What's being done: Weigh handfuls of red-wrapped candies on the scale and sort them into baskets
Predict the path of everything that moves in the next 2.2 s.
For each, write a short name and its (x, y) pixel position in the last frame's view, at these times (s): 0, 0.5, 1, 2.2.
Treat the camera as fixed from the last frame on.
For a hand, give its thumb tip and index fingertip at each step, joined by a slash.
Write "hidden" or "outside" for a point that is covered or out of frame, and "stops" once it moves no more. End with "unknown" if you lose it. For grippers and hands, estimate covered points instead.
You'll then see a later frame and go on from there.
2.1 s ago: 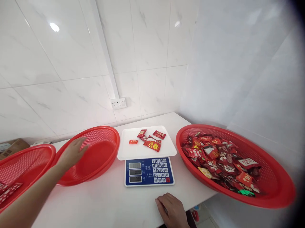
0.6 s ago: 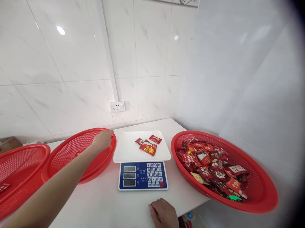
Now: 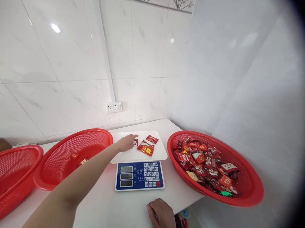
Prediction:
dark red and white candy: (135, 142) (119, 148) (99, 156) (99, 156)
large red and yellow candy packet: (146, 148) (146, 148) (135, 141) (89, 157)
red candy with white lettering: (152, 139) (152, 139) (152, 139) (136, 142)
left hand: (131, 144)/(137, 136) (121, 143)/(122, 135) (134, 143)/(135, 140) (133, 146)/(137, 141)

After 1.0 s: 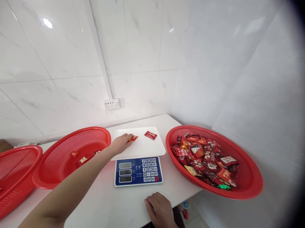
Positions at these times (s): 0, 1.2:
large red and yellow candy packet: (132, 138) (86, 156)
red candy with white lettering: (151, 135) (133, 139)

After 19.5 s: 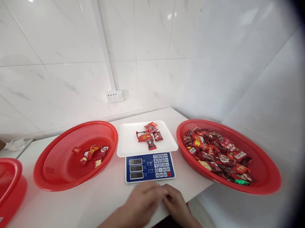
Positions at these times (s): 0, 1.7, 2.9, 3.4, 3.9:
red oval plastic basket: (77, 155) hidden (32, 152) stops
red oval plastic basket: (7, 184) (7, 184) hidden hidden (73, 165)

